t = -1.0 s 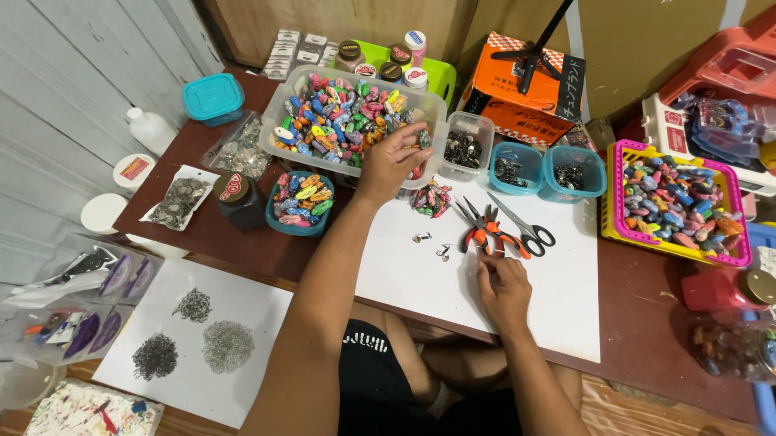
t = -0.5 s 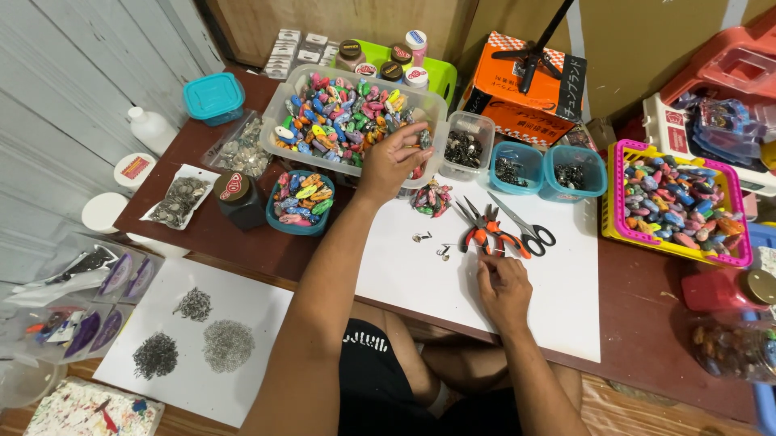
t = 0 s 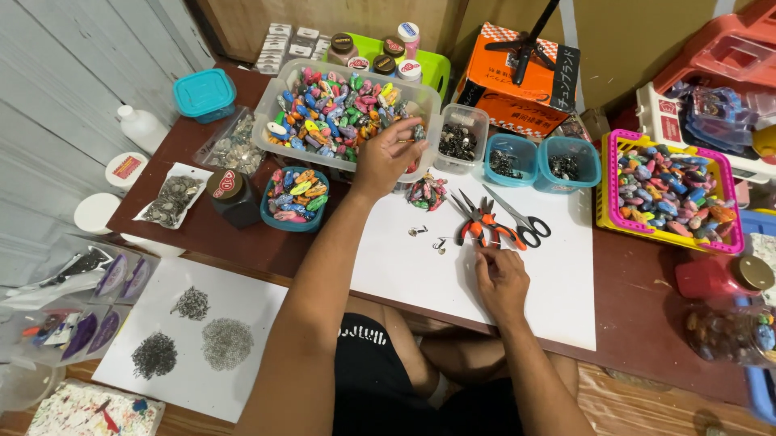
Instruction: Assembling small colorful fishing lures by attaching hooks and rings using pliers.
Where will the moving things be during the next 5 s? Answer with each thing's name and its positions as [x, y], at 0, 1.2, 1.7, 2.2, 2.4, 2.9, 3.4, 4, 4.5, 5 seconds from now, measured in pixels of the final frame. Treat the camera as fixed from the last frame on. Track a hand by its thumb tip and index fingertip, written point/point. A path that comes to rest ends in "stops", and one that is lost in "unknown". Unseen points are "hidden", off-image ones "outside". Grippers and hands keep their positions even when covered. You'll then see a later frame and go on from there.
black-handled scissors: [518, 219] [522, 221] [521, 223] [514, 251] [492, 257] [470, 261] stops
small gray-green lure body: [418, 133] [463, 250] [455, 252] [462, 238] [459, 221] [456, 210] stops
left hand: [423, 146]/[419, 119] [466, 261]/[467, 246] [463, 259]/[462, 245] [454, 235]/[463, 224] [449, 213]/[463, 209] [444, 206]/[457, 197] stops
right hand: [478, 255]/[482, 253] [535, 237]/[541, 229] [532, 240]/[543, 232] [501, 269]/[495, 272] [484, 279]/[475, 286] [468, 291]/[464, 300] [466, 286]/[465, 298] [464, 286]/[467, 295] stops

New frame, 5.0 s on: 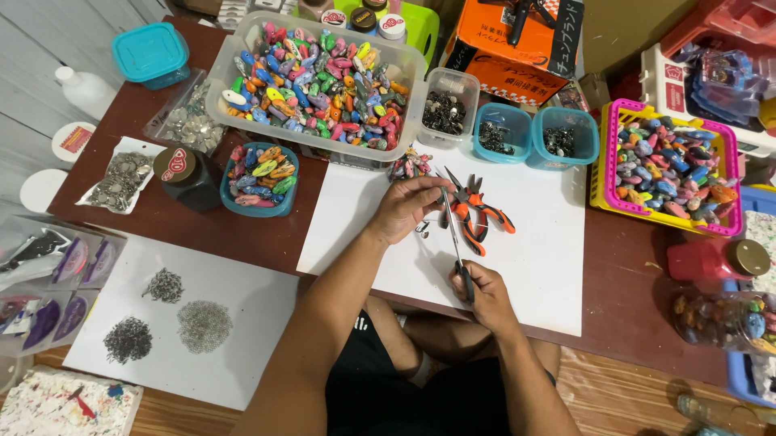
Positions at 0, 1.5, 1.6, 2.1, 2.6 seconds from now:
black-handled scissors: [457, 253] [464, 237] stops
left hand: [434, 192]/[445, 183] [442, 209]/[448, 198] stops
right hand: [456, 275]/[458, 288] [460, 269]/[485, 259] stops

